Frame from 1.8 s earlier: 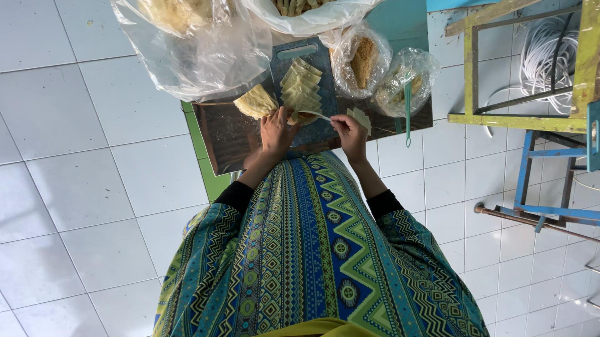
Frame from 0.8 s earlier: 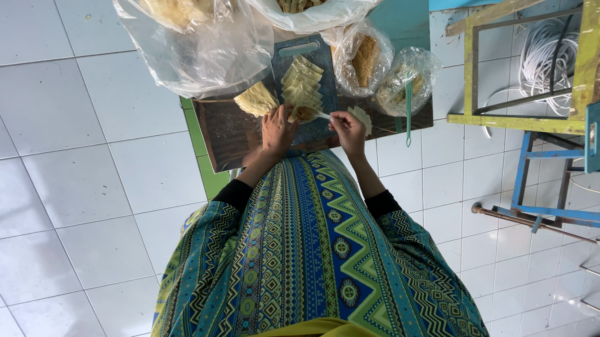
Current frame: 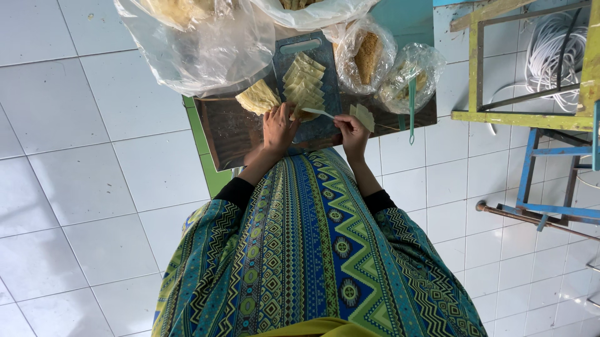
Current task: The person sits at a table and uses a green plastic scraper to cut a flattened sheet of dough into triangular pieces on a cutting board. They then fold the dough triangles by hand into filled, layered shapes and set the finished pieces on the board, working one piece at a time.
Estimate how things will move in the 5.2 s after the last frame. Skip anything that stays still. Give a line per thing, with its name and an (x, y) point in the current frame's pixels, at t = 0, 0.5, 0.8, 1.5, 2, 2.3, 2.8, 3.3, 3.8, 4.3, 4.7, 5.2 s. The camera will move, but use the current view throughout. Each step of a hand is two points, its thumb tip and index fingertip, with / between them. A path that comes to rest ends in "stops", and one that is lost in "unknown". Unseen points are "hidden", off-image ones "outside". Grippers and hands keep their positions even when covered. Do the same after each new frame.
white plastic spoon: (319, 111) (322, 108) (373, 67) (365, 61) stops
left hand: (300, 119)/(293, 105) (301, 119)/(294, 104) (299, 119)/(297, 104) (300, 120)/(302, 114) (303, 118)/(302, 112) (304, 111)/(301, 109) (305, 117)/(301, 111) (299, 111)/(300, 109) (303, 106)/(302, 104) (302, 105)/(301, 104) (304, 104)/(300, 103) (305, 104)/(299, 98)
right hand: (338, 119)/(336, 116) (336, 115)/(336, 112) (383, 82)/(384, 77) (317, 115)/(321, 112) (311, 122)/(314, 112) (310, 111)/(313, 105) (312, 109)/(314, 107) stops

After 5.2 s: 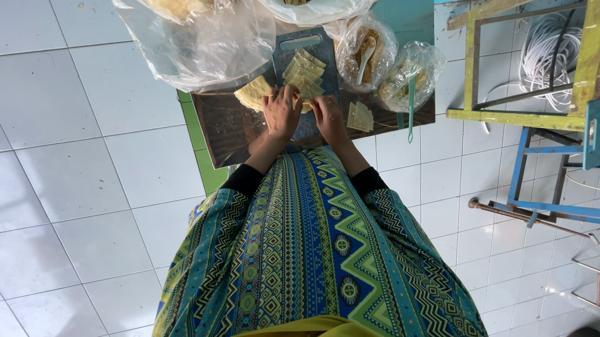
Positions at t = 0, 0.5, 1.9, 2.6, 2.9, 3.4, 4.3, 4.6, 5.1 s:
white plastic spoon: (366, 56) (366, 56) (366, 56) (366, 56) (366, 56) (366, 56) (360, 66) (362, 72) (360, 80)
triangular dough wrapper: hidden hidden (311, 100) (321, 84) (328, 92) (312, 119) (312, 119) (310, 117) (302, 115)
left hand: (301, 100)/(295, 93) (300, 102)/(299, 99) (299, 99)/(294, 91) (299, 100)/(295, 91) (297, 101)/(296, 93) (303, 118)/(292, 108) (299, 123)/(291, 112) (299, 118)/(294, 115) (296, 123)/(287, 108)
right hand: (308, 102)/(312, 98) (310, 98)/(312, 94) (359, 28)/(360, 23) (328, 80)/(327, 75) (335, 100)/(335, 93) (351, 85)/(356, 83) (365, 74)/(365, 68) (374, 74)/(372, 71) (375, 93)/(373, 87)

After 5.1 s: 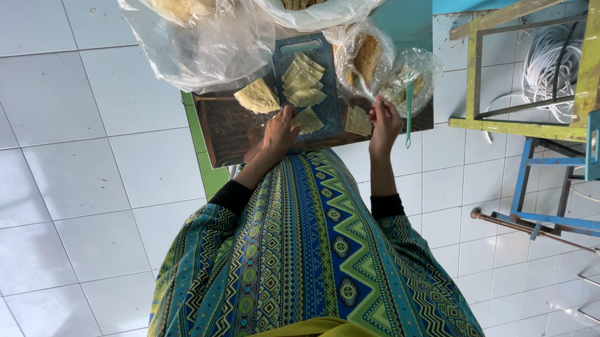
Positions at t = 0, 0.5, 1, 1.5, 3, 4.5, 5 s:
white plastic spoon: (365, 88) (320, 125) (319, 126) (326, 120) (374, 63) stops
left hand: (301, 128)/(293, 113) (304, 129)/(295, 111) (306, 130)/(297, 112) (291, 127)/(289, 111) (300, 131)/(300, 128) (300, 117)/(296, 114) (301, 125)/(298, 123)
right hand: (379, 101)/(378, 95) (335, 132)/(334, 125) (336, 138)/(335, 132) (341, 131)/(340, 124) (308, 139)/(310, 124) (308, 119)/(311, 116) (311, 122)/(314, 120)

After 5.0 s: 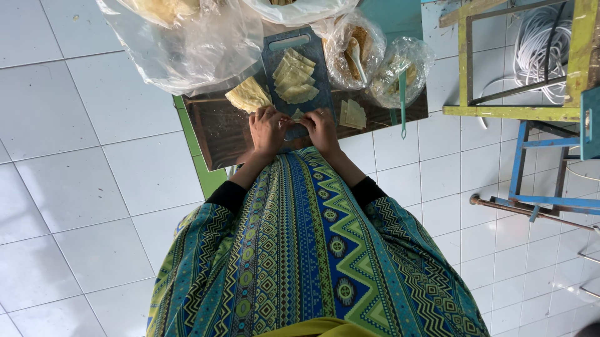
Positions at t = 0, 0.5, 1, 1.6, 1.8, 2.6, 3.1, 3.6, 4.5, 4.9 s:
white plastic spoon: (356, 59) (356, 59) (356, 59) (356, 59) (356, 59) (356, 60) (364, 68) (308, 116) (363, 65) (356, 69)
triangular dough wrapper: (297, 117) (299, 115) (298, 112) (324, 65) hidden hidden hidden hidden hidden hidden
triangular dough wrapper: (300, 94) (300, 94) (300, 94) (300, 94) (300, 94) (312, 100) (301, 110) stops
left hand: (292, 122)/(288, 120) (293, 120)/(291, 117) (292, 110)/(286, 102) (290, 98)/(282, 89) (294, 91)/(285, 81) (304, 94)/(302, 83) (292, 111)/(285, 95) (288, 125)/(282, 107) (289, 122)/(286, 102) (290, 131)/(286, 112)
right hand: (301, 119)/(304, 117) (305, 120)/(307, 116) (304, 111)/(301, 105) (328, 58)/(326, 56) outside (360, 63)/(365, 60) (369, 74)/(372, 72) (320, 123)/(323, 120) (373, 71)/(374, 70) (307, 118)/(315, 111)

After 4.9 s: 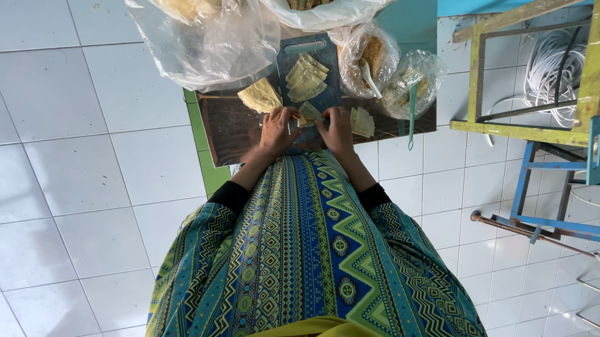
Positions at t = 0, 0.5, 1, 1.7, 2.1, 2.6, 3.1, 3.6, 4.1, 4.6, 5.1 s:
white plastic spoon: (368, 77) (368, 77) (368, 77) (368, 77) (368, 77) (368, 77) (368, 77) (368, 77) (364, 59) (365, 63) (361, 71)
triangular dough wrapper: (308, 114) (307, 115) (307, 112) (308, 111) (308, 112) (312, 104) (312, 103) outside hidden hidden hidden
triangular dough wrapper: hidden hidden hidden hidden hidden hidden hidden (317, 80) (313, 69) (315, 85) (310, 91)
left hand: (299, 132)/(296, 113) (299, 128)/(301, 122) (302, 118)/(301, 115) (302, 113)/(300, 113) (303, 118)/(302, 115) (306, 99)/(306, 86) (305, 92)/(304, 81) (308, 83)/(300, 76) (317, 66)/(308, 53) (303, 84)/(300, 69) (300, 98)/(297, 81)
right hand: (317, 121)/(325, 115) (308, 127)/(312, 112) (307, 116)/(309, 104) (311, 114)/(313, 112) (309, 118)/(311, 114) (315, 95)/(322, 92) (313, 107)/(313, 98) (388, 4)/outside (363, 63)/(375, 55) (368, 61)/(369, 55) (364, 76)/(364, 69)

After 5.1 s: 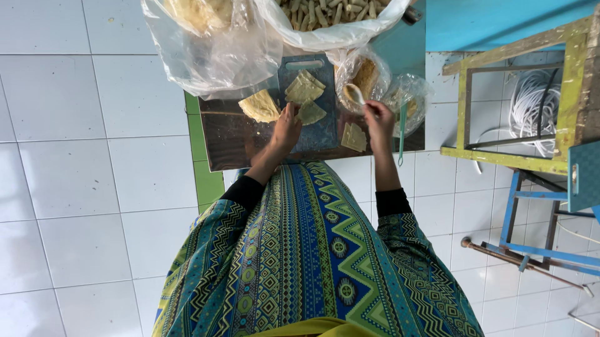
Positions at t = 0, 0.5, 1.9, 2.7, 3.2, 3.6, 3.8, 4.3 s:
white plastic spoon: (359, 98) (312, 111) (362, 99) stops
triangular dough wrapper: (310, 113) (307, 109) (307, 123) (307, 122) (307, 123) (306, 121) (305, 120) (309, 126)
left hand: (301, 119)/(299, 103) (298, 113)/(293, 98) (299, 141)/(296, 123) (302, 127)/(301, 125) (303, 129)/(305, 125) (301, 123)/(298, 121) (298, 128)/(301, 124) (302, 125)/(296, 118)
right hand: (362, 102)/(362, 97) (324, 113)/(322, 107) (316, 126)/(322, 121) (305, 127)/(308, 115) (307, 131)/(309, 124) (305, 120)/(310, 116) (305, 127)/(308, 120) (306, 125)/(319, 117)

